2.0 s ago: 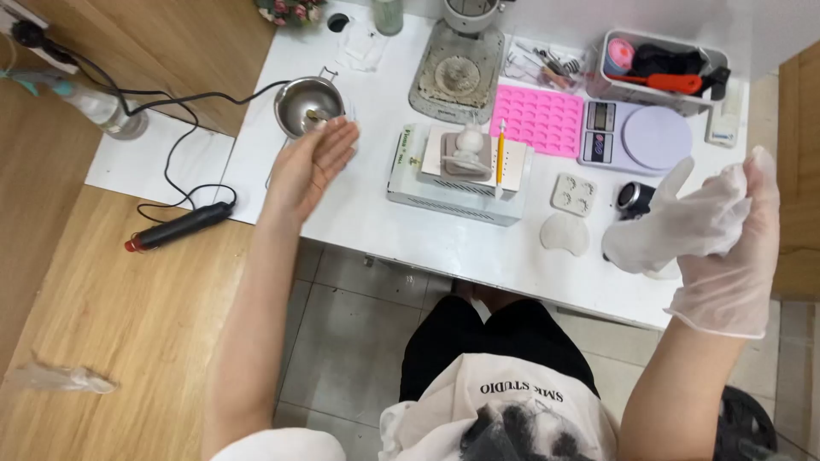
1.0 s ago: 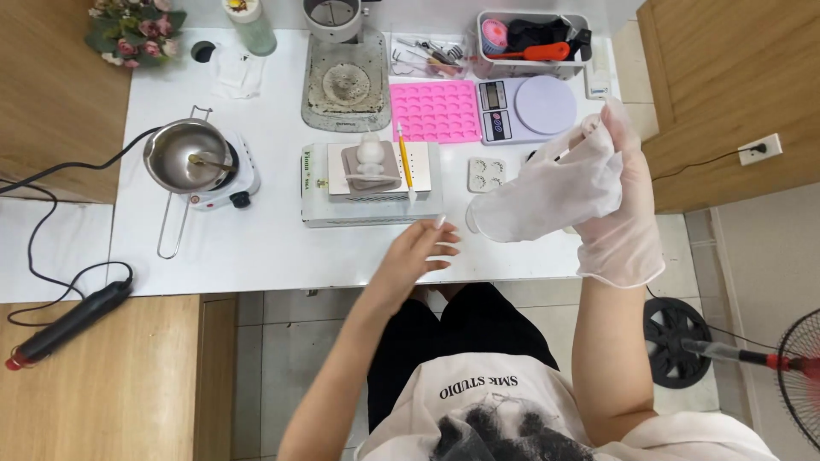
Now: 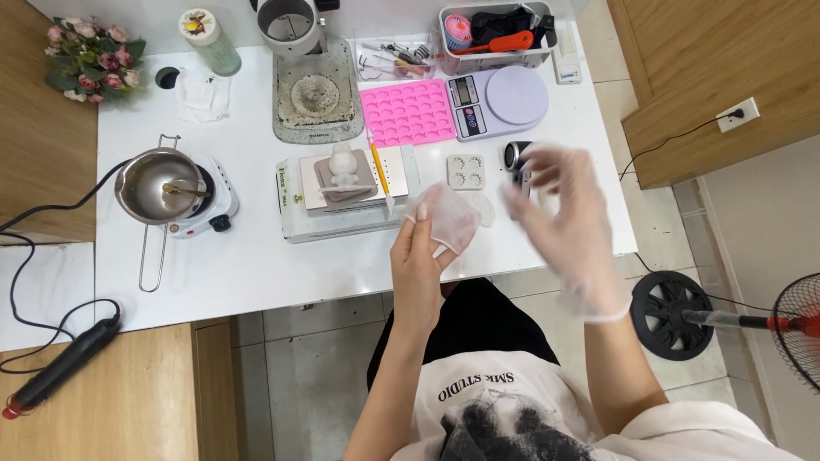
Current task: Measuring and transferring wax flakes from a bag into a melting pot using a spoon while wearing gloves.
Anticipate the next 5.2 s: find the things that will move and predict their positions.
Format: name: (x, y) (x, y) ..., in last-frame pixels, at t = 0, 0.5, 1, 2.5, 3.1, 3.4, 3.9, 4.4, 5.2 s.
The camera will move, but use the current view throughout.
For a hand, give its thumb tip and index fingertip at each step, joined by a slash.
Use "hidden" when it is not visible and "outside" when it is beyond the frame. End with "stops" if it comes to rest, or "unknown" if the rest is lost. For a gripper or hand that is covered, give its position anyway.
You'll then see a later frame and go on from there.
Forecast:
left hand: (421, 209)/(441, 189) (452, 219)/(467, 200) (464, 211)/(478, 191) (518, 224)/(532, 206) (437, 216)/(425, 181) (411, 227)/(387, 203) (417, 169)/(388, 164) (444, 224)/(443, 235) (379, 236)/(399, 229)
right hand: (514, 176)/(549, 143) (474, 213)/(488, 217) (434, 262)/(447, 259) (495, 153)/(496, 148) (433, 192)/(439, 186) (412, 189)/(416, 179) (393, 93)/(386, 71) (388, 184)/(370, 171) (479, 191)/(474, 176)

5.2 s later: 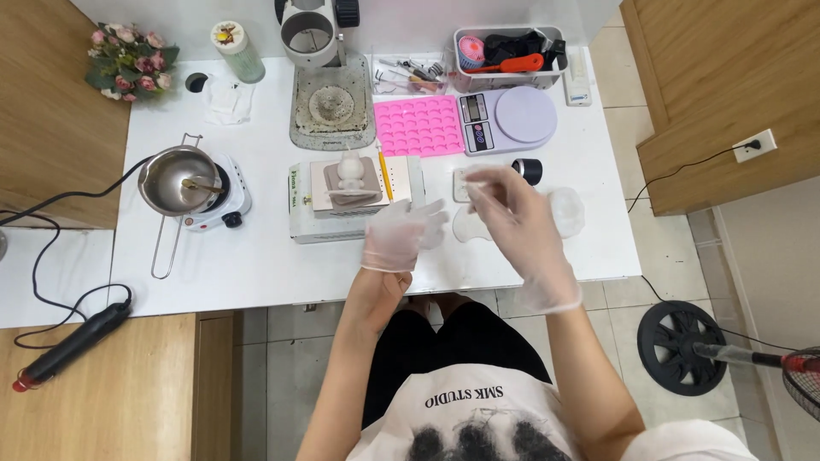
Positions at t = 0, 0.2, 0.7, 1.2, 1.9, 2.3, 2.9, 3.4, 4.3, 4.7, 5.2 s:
left hand: (377, 236)/(398, 231) (390, 253)/(417, 243) (368, 259)/(377, 244) (340, 333)/(354, 327) (315, 306)/(317, 286) (312, 289)/(304, 272) (302, 169)/(266, 138) (344, 151)/(376, 114) (350, 182)/(419, 151) (345, 180)/(402, 151) (376, 225)/(418, 188)
right hand: (469, 193)/(466, 179) (428, 290)/(435, 258) (397, 311)/(390, 285) (339, 395)/(358, 387) (353, 368)/(364, 363) (348, 357)/(351, 347) (338, 269)/(348, 264) (376, 234)/(380, 214) (453, 151)/(439, 158) (461, 155)/(462, 166) (455, 167)/(463, 179)

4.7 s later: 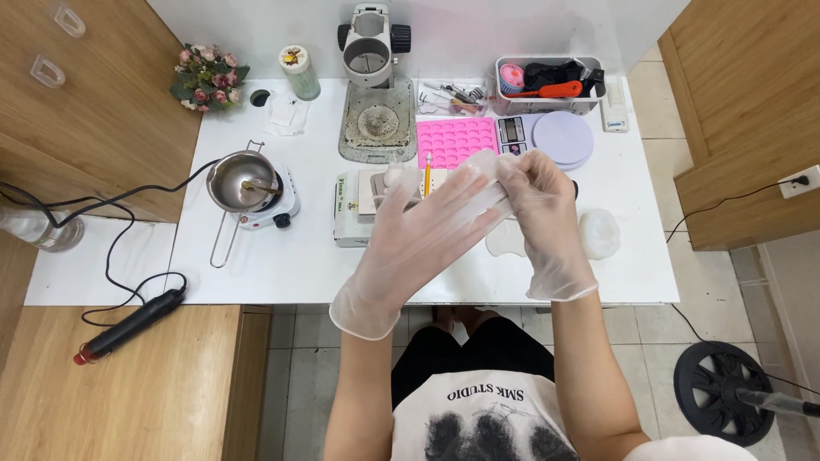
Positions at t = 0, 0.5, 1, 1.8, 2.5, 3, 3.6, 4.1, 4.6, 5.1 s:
white silicone figurine mold: (400, 185) (400, 185) (400, 185) (400, 185) (400, 185) (400, 185) (400, 185) (400, 185) (406, 194) (406, 200)
left hand: (397, 184)/(449, 161) (420, 226)/(462, 193) (324, 176)/(373, 103) (317, 138)/(341, 97) (368, 129)/(305, 101) (416, 215)/(394, 183) (388, 212)/(355, 191) (407, 207)/(365, 214) (385, 201)/(382, 213) (398, 215)/(394, 205)
right hand: (500, 170)/(500, 180) (494, 181)/(501, 193) (505, 192)/(521, 162) (406, 297)/(420, 295) (400, 317)/(412, 313) (407, 292)/(404, 272) (457, 338)/(443, 309) (507, 216)/(499, 200) (405, 158)/(401, 144) (395, 154)/(392, 150)

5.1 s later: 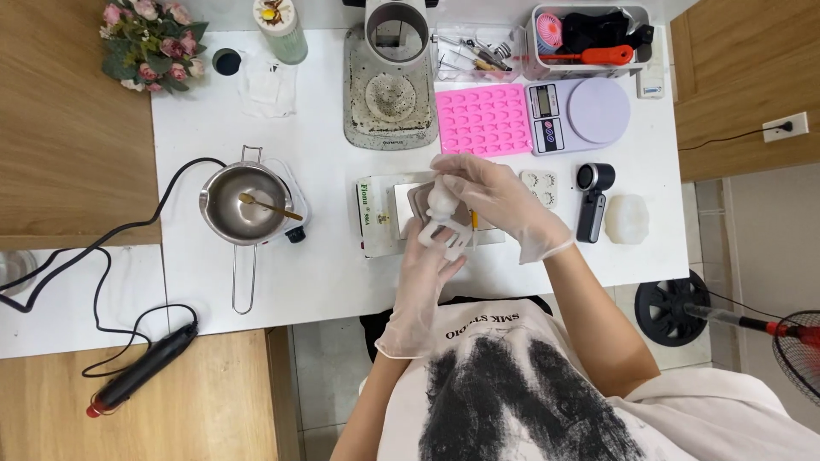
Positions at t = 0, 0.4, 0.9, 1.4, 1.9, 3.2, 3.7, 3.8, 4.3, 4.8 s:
white silicone figurine mold: (443, 215) (464, 203) (520, 222) (574, 233) (521, 190) (602, 104) (603, 98) (599, 97) (593, 98) (589, 98)
left hand: (440, 242)/(423, 215) (454, 237)/(442, 194) (488, 234)/(463, 177) (466, 209)/(510, 178) (431, 212)/(444, 192) (391, 222)/(374, 213) (407, 215)/(386, 208) (404, 216)/(384, 208) (381, 217)/(362, 208) (378, 223)/(358, 215)
right hand: (448, 182)/(436, 167) (480, 217)/(472, 169) (535, 251)/(540, 231) (560, 241)/(644, 244) (538, 198)/(574, 151) (605, 102)/(622, 84) (600, 100)/(621, 78) (602, 108)/(628, 78) (631, 131)/(641, 102) (611, 84)/(614, 77)

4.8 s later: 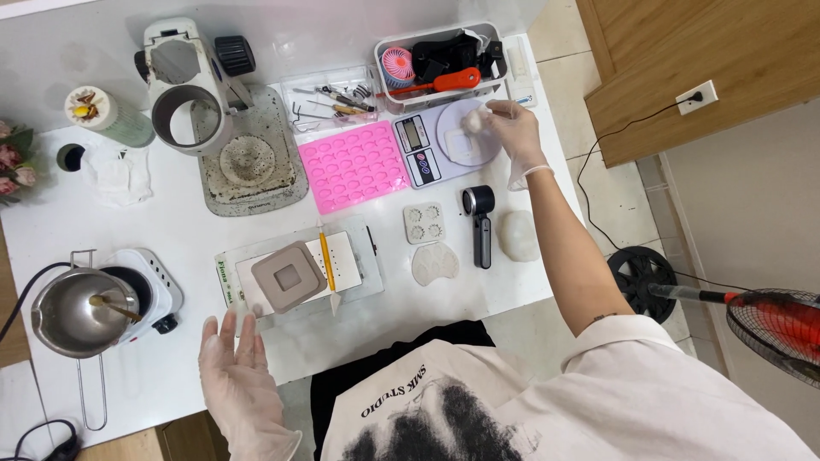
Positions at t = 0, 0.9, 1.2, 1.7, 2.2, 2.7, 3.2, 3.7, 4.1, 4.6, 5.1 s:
brown square mold: (287, 277) (287, 277) (287, 277) (287, 277) (287, 277) (287, 277) (287, 277) (287, 277) (287, 277) (293, 292) (324, 385)
left hand: (214, 337)/(209, 323) (219, 336)/(215, 321) (218, 337)/(215, 322) (221, 336)/(219, 321) (222, 337)/(219, 320) (219, 337)/(217, 320) (220, 339)/(218, 322) (211, 344)/(210, 326) (203, 352)/(196, 334) (310, 327)/(264, 263) (331, 407)/(291, 350)
right hand: (484, 115)/(489, 105) (452, 161)/(509, 113) (454, 159)/(506, 118) (451, 164)/(497, 119) (453, 163)/(486, 123) (479, 122)/(492, 95) (476, 128)/(490, 99) (509, 132)/(536, 108) (436, 276)/(464, 246) (413, 285)/(452, 251) (415, 284)/(462, 256)

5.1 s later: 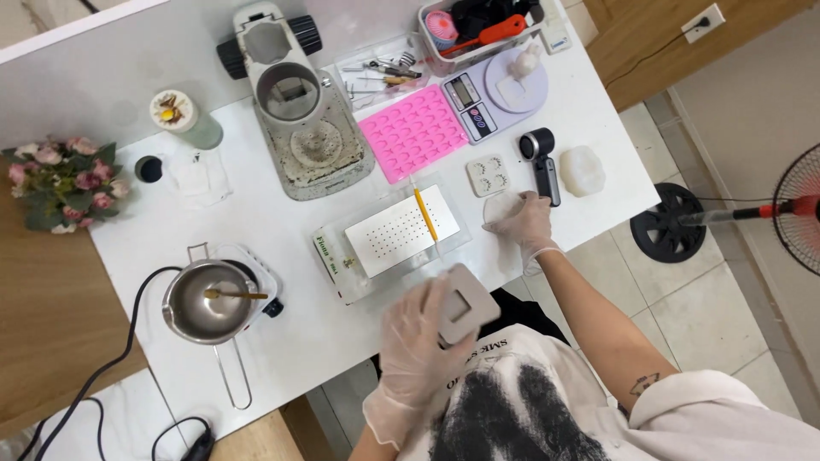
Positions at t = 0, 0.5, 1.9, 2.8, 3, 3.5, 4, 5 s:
brown square mold: (461, 305) (525, 241) (530, 210) stops
flat rounded white silicone mold: (501, 211) (560, 197) (394, 243) (419, 228) stops
left hand: (470, 325)/(431, 274) (535, 262)/(522, 217) (399, 276)/(370, 260) (301, 411)/(288, 397) (304, 449)/(290, 433) (342, 456)/(319, 447) outside/(324, 460) outside
right hand: (487, 228)/(526, 194) (580, 187)/(583, 188) (407, 240)/(397, 218) (327, 360)/(316, 347) (316, 360)/(321, 332) (285, 300)/(292, 296) (294, 287)/(282, 309) (297, 310)/(292, 323)

